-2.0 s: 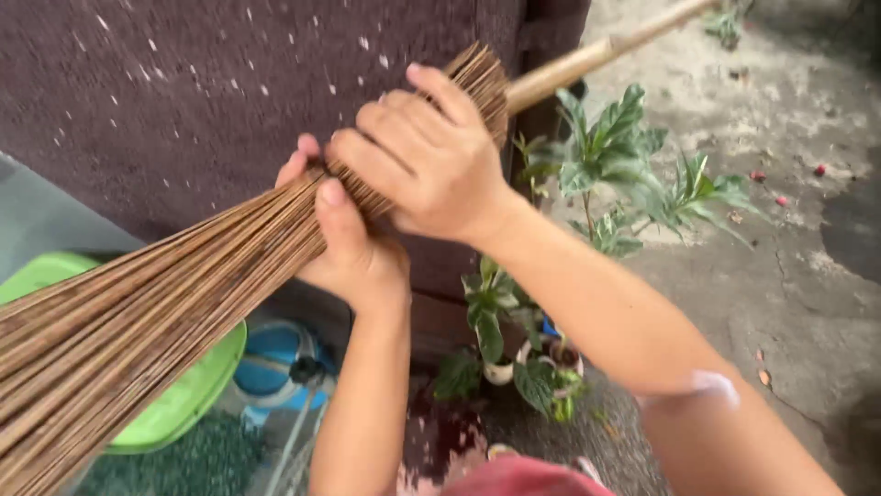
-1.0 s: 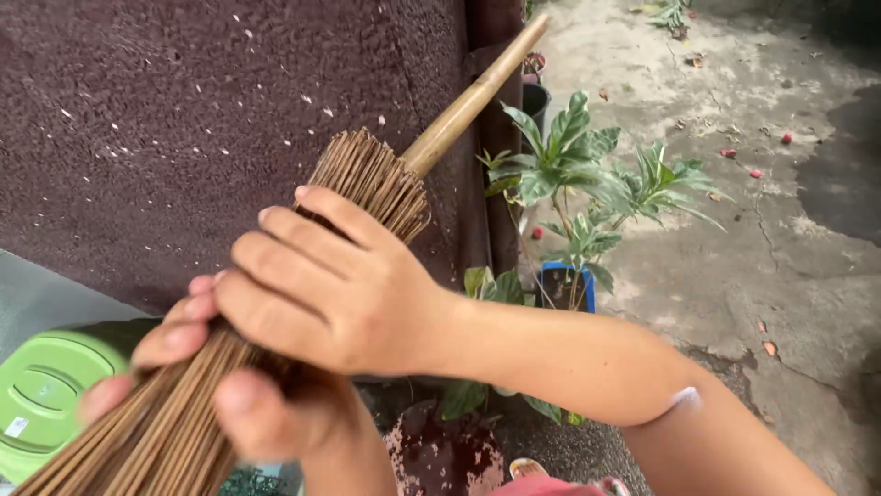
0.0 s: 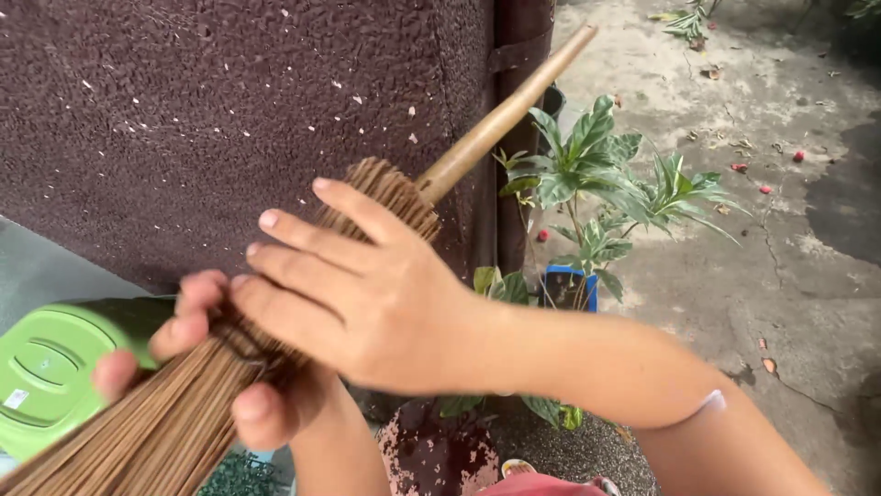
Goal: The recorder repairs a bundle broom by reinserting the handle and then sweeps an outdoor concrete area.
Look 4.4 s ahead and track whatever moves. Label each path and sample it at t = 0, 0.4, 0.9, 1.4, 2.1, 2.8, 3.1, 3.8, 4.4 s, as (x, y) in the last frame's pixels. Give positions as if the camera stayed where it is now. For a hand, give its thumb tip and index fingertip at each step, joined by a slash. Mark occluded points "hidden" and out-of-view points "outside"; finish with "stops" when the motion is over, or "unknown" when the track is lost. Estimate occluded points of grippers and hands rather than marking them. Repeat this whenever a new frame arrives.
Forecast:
stick broom with wooden handle: (374, 209) (418, 137) (424, 134) (346, 236) (400, 320) (428, 380) (450, 438) (761, 476) outside
left hand: (250, 384)/(107, 360) (302, 220)/(242, 202) (281, 227)/(244, 201) (200, 373)/(133, 355) (253, 441)/(183, 396) (304, 474)/(256, 414) (350, 452)/(312, 388) outside/(716, 397) outside
right hand: (253, 326)/(250, 305) (306, 195)/(291, 161) (308, 199)/(314, 167) (457, 202)/(437, 185) (455, 295)/(459, 289) (488, 355)/(485, 346) (515, 397)/(502, 368) (744, 419)/(802, 381) outside

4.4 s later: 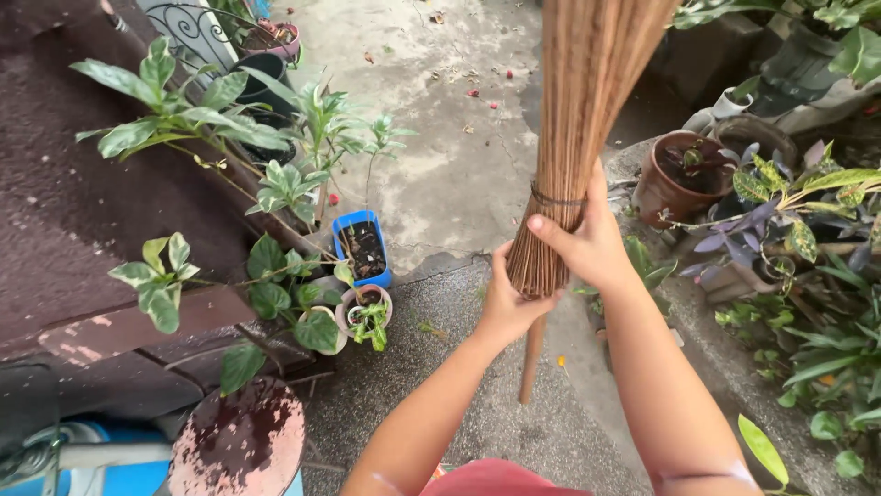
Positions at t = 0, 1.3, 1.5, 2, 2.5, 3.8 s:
stick broom with wooden handle: (540, 262) (448, 63) (432, 29) outside outside outside
left hand: (560, 292)/(518, 242) (433, 57)/(427, 54) (418, 28)/(414, 29) outside outside outside
right hand: (529, 221)/(581, 143) (464, 89)/(469, 97) (447, 55)/(451, 63) outside outside outside

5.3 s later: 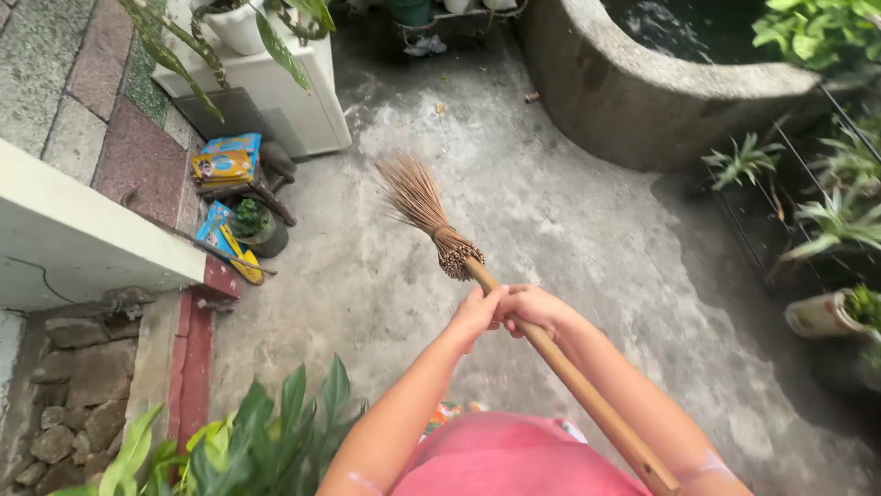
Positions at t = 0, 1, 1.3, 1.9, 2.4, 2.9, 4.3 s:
stick broom with wooden handle: (458, 254) (405, 79) (380, 57) (388, 59) (440, 25) outside (502, 98)
left hand: (505, 289)/(504, 298) (425, 66)/(431, 71) (395, 45)/(395, 50) (390, 47)/(391, 48) (454, 7)/outside outside (524, 32)/(526, 33)
right hand: (496, 310)/(492, 308) (412, 50)/(410, 52) (390, 26)/(392, 26) (381, 33)/(392, 39) outside outside (575, 43)/(596, 23)

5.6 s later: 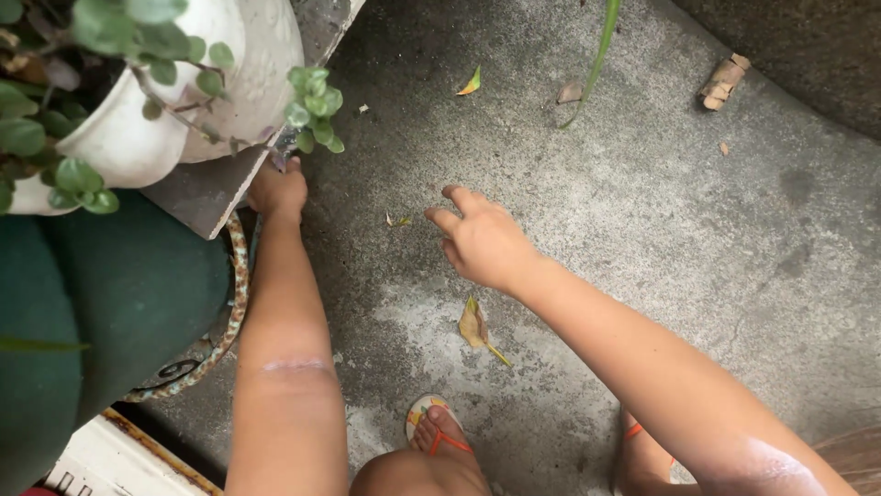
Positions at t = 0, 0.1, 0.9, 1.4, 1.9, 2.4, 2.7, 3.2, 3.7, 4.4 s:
stick broom with wooden handle: (854, 462) (854, 462) (854, 462) (854, 462) (854, 462) outside outside hidden outside hidden
clear plastic bag: hidden hidden (292, 120) (660, 248) stops
left hand: (296, 161)/(268, 154) (287, 154)/(264, 151) (346, 161)/(333, 140) (622, 310)/(635, 290) outside unknown
right hand: (447, 242)/(430, 210) (450, 244)/(433, 210) (484, 254)/(468, 220) (713, 271)/(708, 276) unknown

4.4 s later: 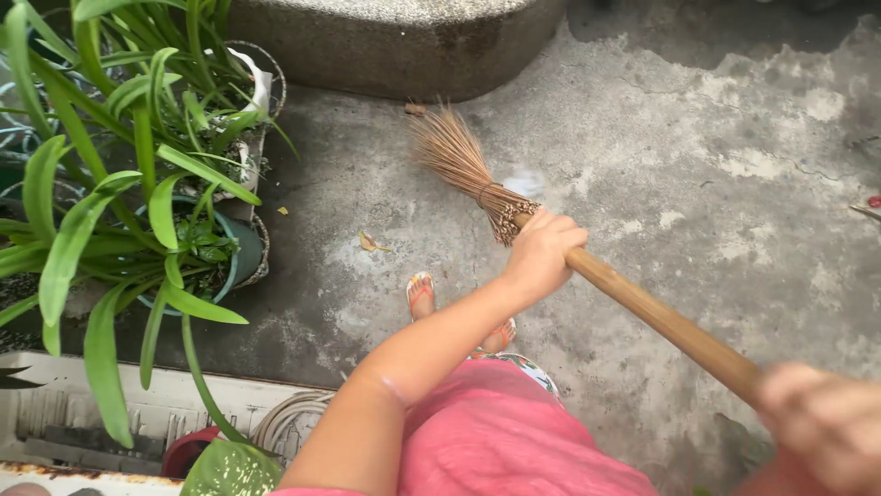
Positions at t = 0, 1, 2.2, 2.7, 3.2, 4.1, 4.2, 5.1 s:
stick broom with wooden handle: (512, 216) (539, 211) (451, 257) (600, 290) (495, 243) (562, 234) (515, 202) (648, 250)
left hand: (574, 250)/(578, 247) (574, 257)/(577, 251) (521, 299)/(529, 288) (665, 339)/(668, 331) (594, 291)/(603, 283) (667, 262)/(683, 258) (607, 219)/(622, 216) (796, 246)/(816, 246)
right hand: (837, 449)/(806, 443) (656, 451)/(676, 446) (803, 447)/(793, 435) outside outside unknown

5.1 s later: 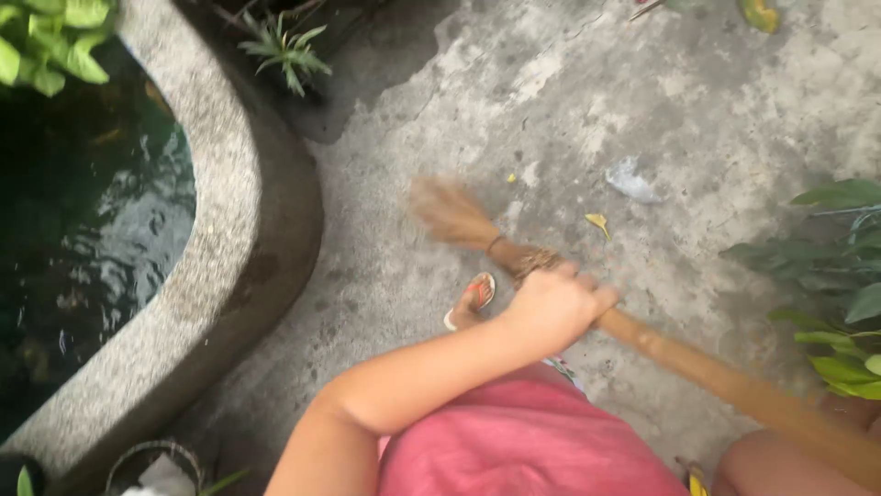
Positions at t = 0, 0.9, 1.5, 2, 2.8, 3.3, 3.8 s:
stick broom with wooden handle: (533, 263) (702, 115) (679, 51) (788, 25) (477, 294) (558, 180) (606, 130)
left hand: (584, 307)/(595, 295) (688, 202)/(694, 197) (643, 138)/(648, 134) (872, 81)/(840, 72) (582, 186)/(565, 175) (617, 19)/(600, 15) unknown

